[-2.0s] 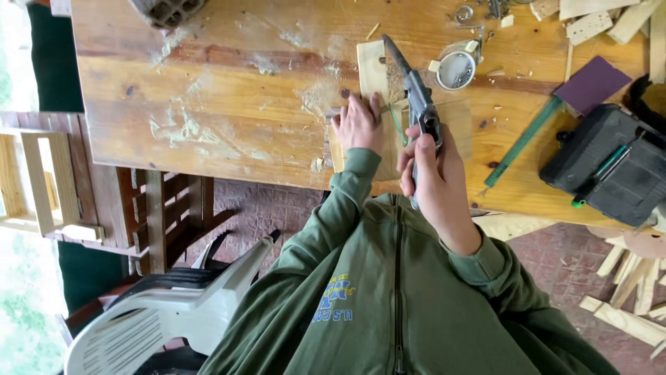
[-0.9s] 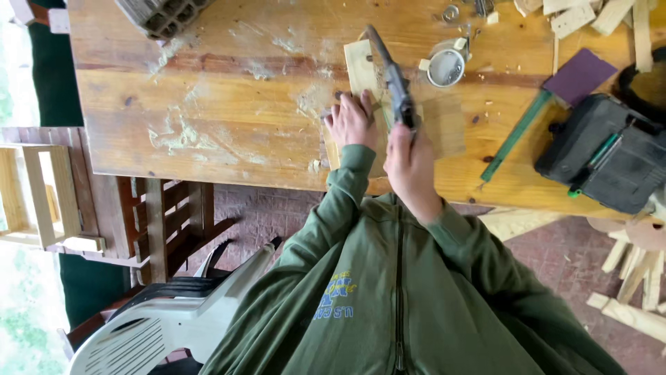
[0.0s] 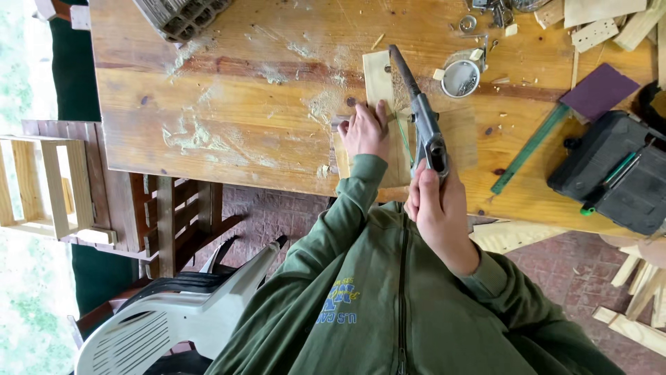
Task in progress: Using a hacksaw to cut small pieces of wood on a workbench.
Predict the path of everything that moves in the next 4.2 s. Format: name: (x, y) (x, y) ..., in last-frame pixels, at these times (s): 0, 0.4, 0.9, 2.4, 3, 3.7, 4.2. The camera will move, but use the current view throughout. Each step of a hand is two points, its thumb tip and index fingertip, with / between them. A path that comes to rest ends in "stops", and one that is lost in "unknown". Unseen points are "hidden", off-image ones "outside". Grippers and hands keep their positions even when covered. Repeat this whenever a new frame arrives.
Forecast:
hacksaw with grey handle: (423, 115) (417, 102) (414, 101) (429, 119) (423, 114) (423, 120) (422, 109)
right hand: (430, 168)/(412, 181) (422, 151)/(407, 164) (416, 148)/(399, 162) (439, 161)/(412, 184) (424, 162)/(411, 175) (428, 167)/(411, 182) (426, 156)/(413, 167)

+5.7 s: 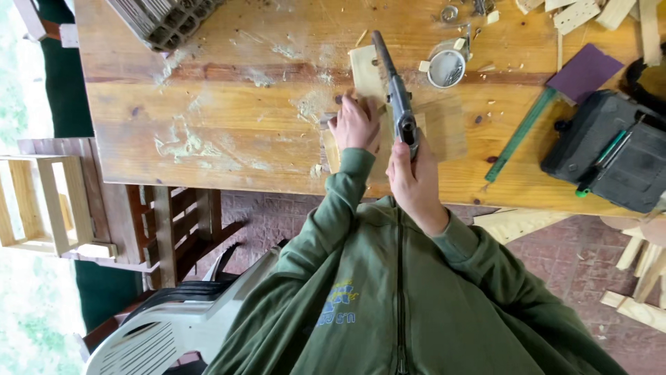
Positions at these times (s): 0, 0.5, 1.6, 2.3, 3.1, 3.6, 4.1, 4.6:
hacksaw with grey handle: (398, 96) (402, 105) (400, 86) (414, 43) (555, 136) (534, 147) (567, 161) (579, 174)
narrow pale plank with knot: (370, 93) (370, 91) (368, 91) (375, 95) (385, 161) (376, 156) (369, 147) (367, 143)
left hand: (372, 95)/(355, 99) (361, 90)/(360, 103) (370, 91)/(363, 105) (375, 95)/(364, 108) (376, 184)/(379, 183) (368, 184)/(361, 154) (362, 188)/(314, 176) (392, 162)/(375, 162)
right hand: (401, 143)/(393, 153) (414, 156)/(401, 168) (404, 125)/(393, 139) (413, 35)/(384, 48) (550, 182)/(553, 206) (534, 191)/(541, 222) (560, 217)/(554, 224) (568, 222)/(569, 251)

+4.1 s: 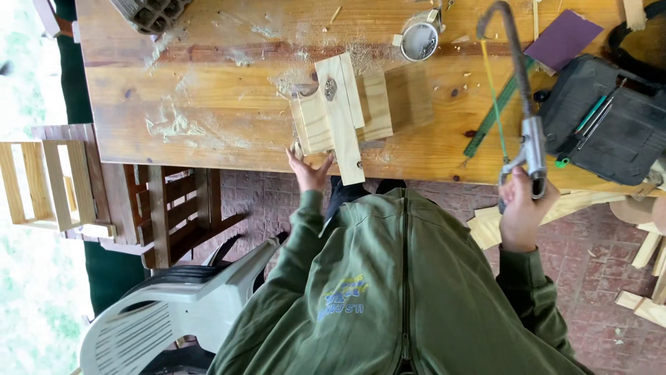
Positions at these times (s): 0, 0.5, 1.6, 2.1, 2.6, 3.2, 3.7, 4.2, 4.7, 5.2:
hacksaw with grey handle: (518, 109) (528, 121) (497, 108) (452, 64) (351, 7) (338, 7) (334, 11) outside outside (321, 10)
narrow pale plank with knot: (340, 118) (343, 117) (342, 95) (341, 105) (342, 109) (340, 101) (342, 103) (347, 108) stops
wide wooden support block: (362, 109) (368, 110) (366, 87) (345, 43) stops
left hand: (333, 158)/(286, 148) (368, 136)/(353, 138) (334, 147)/(354, 152) (336, 155)/(340, 174) (333, 40)/(328, 44) (336, 36)/(329, 49) (338, 36)/(330, 49) (334, 43)/(331, 49) (335, 37)/(330, 48) (337, 45)/(330, 51)
right hand: (514, 170)/(508, 178) (519, 173)/(520, 203) (484, 172)/(486, 197) (450, 133)/(452, 157) (351, 72)/(353, 100) (337, 71)/(339, 96) (331, 71)/(330, 94) (309, 28)/(315, 56) (318, 33)/(324, 60) (311, 62)/(321, 91)

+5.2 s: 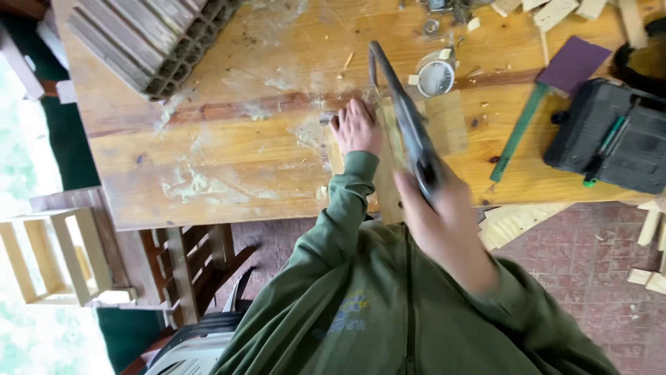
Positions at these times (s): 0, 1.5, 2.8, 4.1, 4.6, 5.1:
hacksaw with grey handle: (406, 120) (398, 100) (382, 85) (396, 88) (414, 135) (398, 94)
right hand: (402, 171)/(411, 194) (404, 151)/(390, 152) (394, 131)/(384, 131) (406, 124)/(398, 120) (434, 203)/(410, 188) (401, 131)/(402, 123)

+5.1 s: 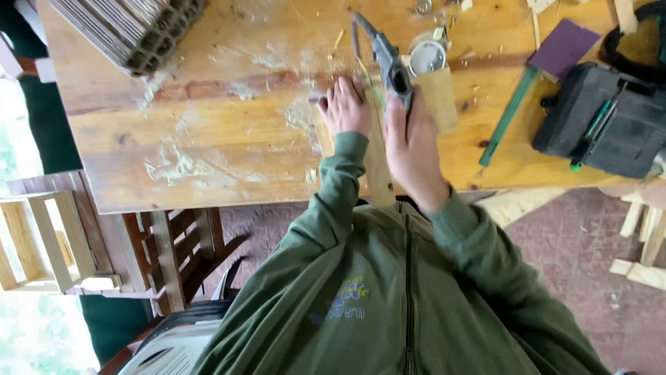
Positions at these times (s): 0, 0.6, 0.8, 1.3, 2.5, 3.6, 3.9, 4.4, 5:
hacksaw with grey handle: (386, 63) (378, 56) (399, 86) (387, 56) (384, 72) (384, 62) (386, 69) (390, 83) (383, 78)
wide wooden support block: (431, 102) (431, 102) (431, 102) (431, 102) (431, 102) (431, 102) (431, 102) (431, 102) (338, 145)
left hand: (359, 80)/(352, 90) (359, 80)/(352, 92) (359, 84)/(351, 90) (358, 77)/(353, 87) (361, 71)/(364, 91) (297, 134)/(310, 134) (306, 148)/(310, 145) (325, 186)/(308, 167) (351, 169)/(365, 176)
right hand: (388, 101)/(390, 95) (386, 103)/(384, 107) (420, 156)/(404, 153) (395, 97)/(391, 95) (392, 126)/(384, 128) (397, 101)/(382, 113) (398, 102)/(383, 116) (404, 115)/(389, 128) (398, 108)/(379, 117)

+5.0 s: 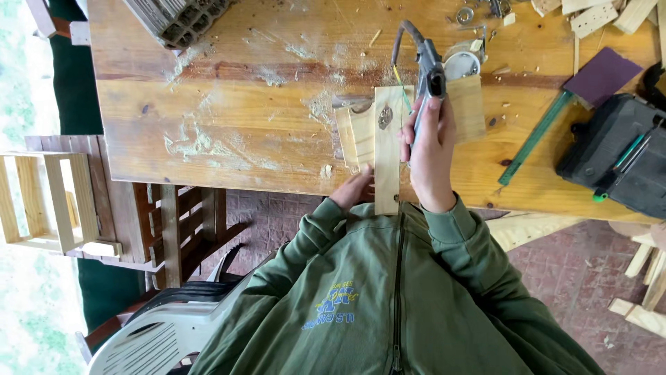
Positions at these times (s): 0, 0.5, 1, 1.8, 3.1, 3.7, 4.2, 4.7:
hacksaw with grey handle: (425, 67) (427, 62) (429, 62) (428, 54) (419, 48) (420, 45) (417, 47) (422, 57)
wide wooden support block: (366, 131) (368, 123) (371, 120) (391, 115) stops
left hand: (369, 164)/(381, 174) (359, 163)/(365, 167) (359, 162)/(364, 157) (403, 151)/(409, 160) (397, 64)/(391, 84) (395, 64)/(389, 89) (392, 64)/(390, 86) (387, 61)/(390, 85)
right hand: (436, 100)/(414, 108) (437, 93)/(414, 103) (441, 94)/(418, 105) (450, 87)/(418, 100) (419, 86)/(407, 95) (412, 76)/(406, 85) (426, 85)/(405, 97) (441, 111)/(406, 119)

